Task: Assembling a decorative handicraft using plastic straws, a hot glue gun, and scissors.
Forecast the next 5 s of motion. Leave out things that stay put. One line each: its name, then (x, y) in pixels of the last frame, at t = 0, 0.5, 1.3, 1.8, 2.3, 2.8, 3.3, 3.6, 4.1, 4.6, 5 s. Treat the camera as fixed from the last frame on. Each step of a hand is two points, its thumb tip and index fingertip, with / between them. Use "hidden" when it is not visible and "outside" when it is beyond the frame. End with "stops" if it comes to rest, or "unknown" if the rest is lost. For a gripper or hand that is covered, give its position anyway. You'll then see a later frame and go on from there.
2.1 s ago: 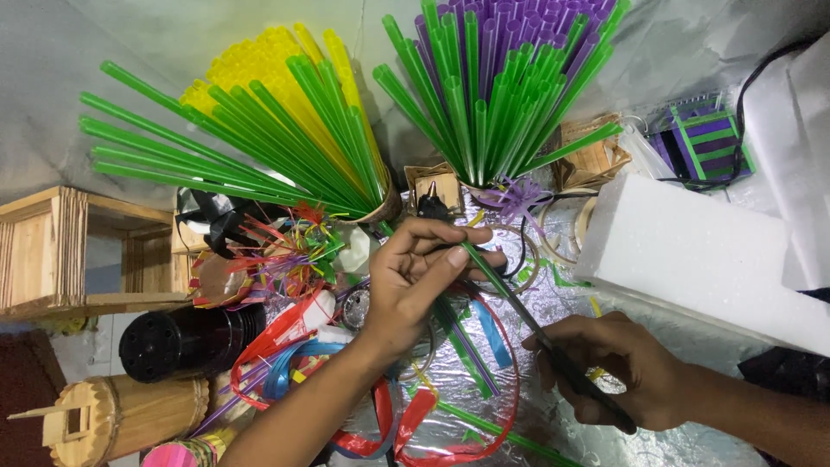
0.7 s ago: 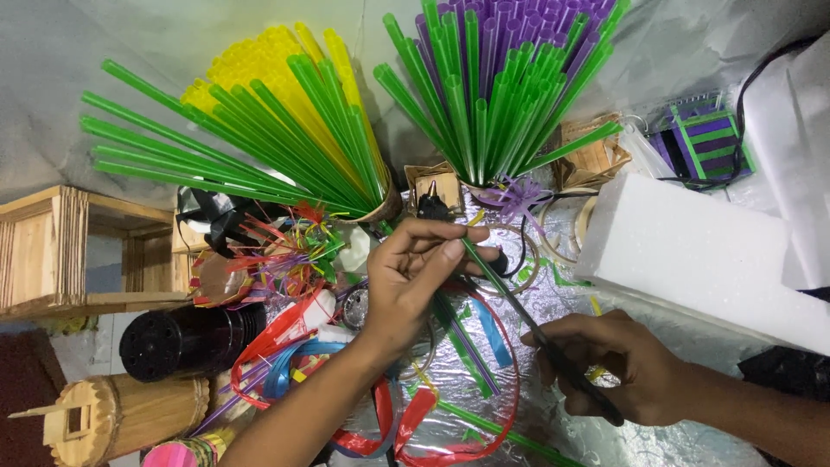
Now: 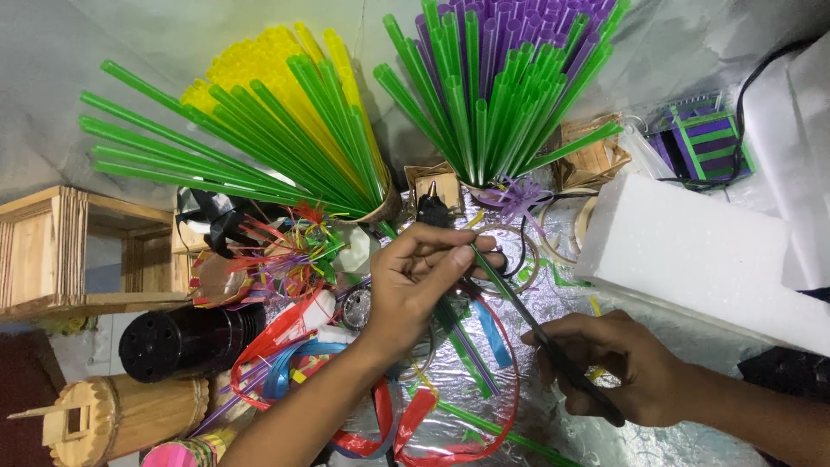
short green straw piece: (490, 270) (490, 269) (494, 272) (494, 272) (492, 272) (494, 273) (494, 274) (495, 276) (480, 262) (474, 259) (480, 263)
left hand: (467, 258)/(471, 241) (466, 257)/(472, 240) (468, 258)/(478, 244) (468, 258)/(477, 242) (468, 259)/(476, 244) (472, 260)/(477, 236) (471, 260)/(474, 238) (475, 263)/(474, 241) (454, 245)/(457, 232) (447, 243)/(451, 230) (455, 249)/(458, 236)

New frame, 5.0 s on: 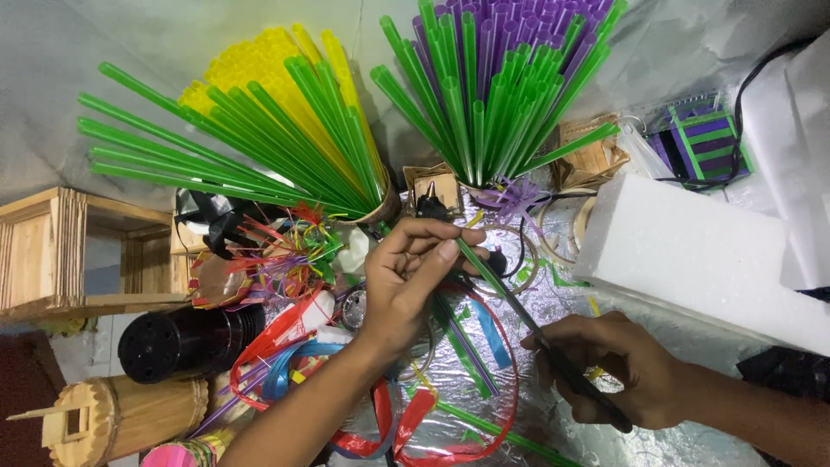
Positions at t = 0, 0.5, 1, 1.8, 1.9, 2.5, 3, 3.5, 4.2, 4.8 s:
black-handled scissors: (555, 355) (555, 356) (553, 355) (552, 342) (552, 344) (542, 351) (540, 348) (542, 354) stops
left hand: (453, 249)/(456, 236) (454, 250)/(457, 237) (456, 248)/(459, 237) (469, 238)/(469, 215) (467, 242)/(468, 219) (448, 265)/(464, 232) (451, 257)/(456, 233) (453, 259)/(453, 240) (451, 260)/(452, 243) (453, 263)/(458, 250)
right hand: (563, 414)/(533, 343) (562, 411)/(532, 345) (567, 411)/(528, 342) (562, 398)/(536, 321) (563, 402)/(536, 323) (553, 403)/(523, 333) (553, 399)/(523, 329) (556, 407)/(527, 329) (555, 408)/(526, 334) (558, 411)/(529, 338)

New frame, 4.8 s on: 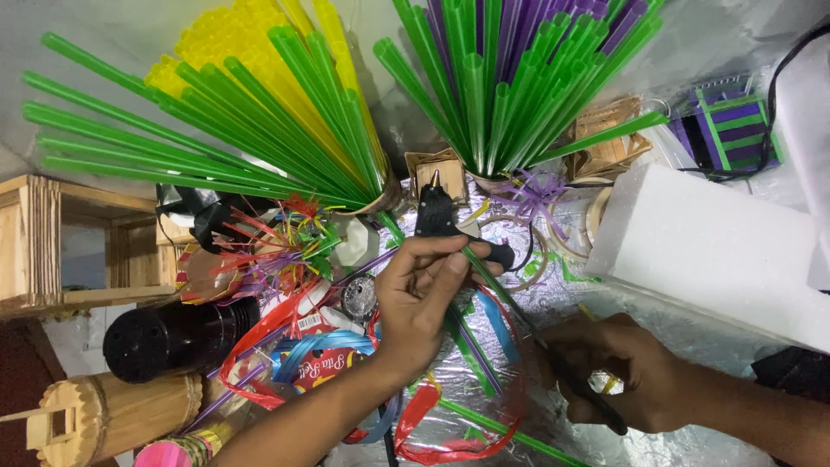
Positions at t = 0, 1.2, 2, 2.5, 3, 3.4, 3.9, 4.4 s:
left hand: (460, 262)/(465, 247) (467, 268)/(472, 252) (471, 269)/(467, 247) (477, 270)/(464, 237) (475, 272)/(467, 241) (481, 278)/(474, 249) (453, 257)/(455, 238) (461, 261)/(463, 244)

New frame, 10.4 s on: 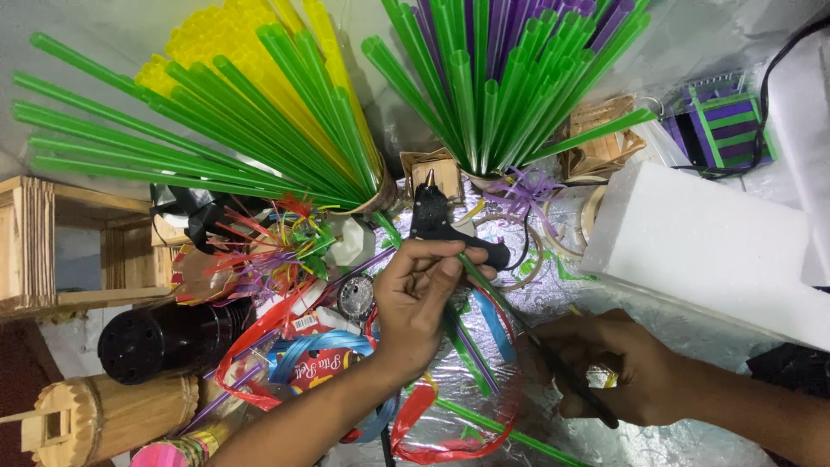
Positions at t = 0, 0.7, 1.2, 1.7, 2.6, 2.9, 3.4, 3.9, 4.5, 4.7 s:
short green straw piece: (481, 278) (481, 278) (481, 278) (483, 277) (484, 279) (485, 279) (486, 279) (486, 279) (468, 266) (469, 266)
left hand: (456, 264)/(461, 252) (455, 264)/(460, 252) (460, 265)/(462, 251) (467, 271)/(465, 251) (463, 268)/(469, 247) (466, 270)/(469, 249) (471, 272)/(475, 254) (467, 269)/(470, 252) (448, 257)/(447, 235) (450, 257)/(447, 236)

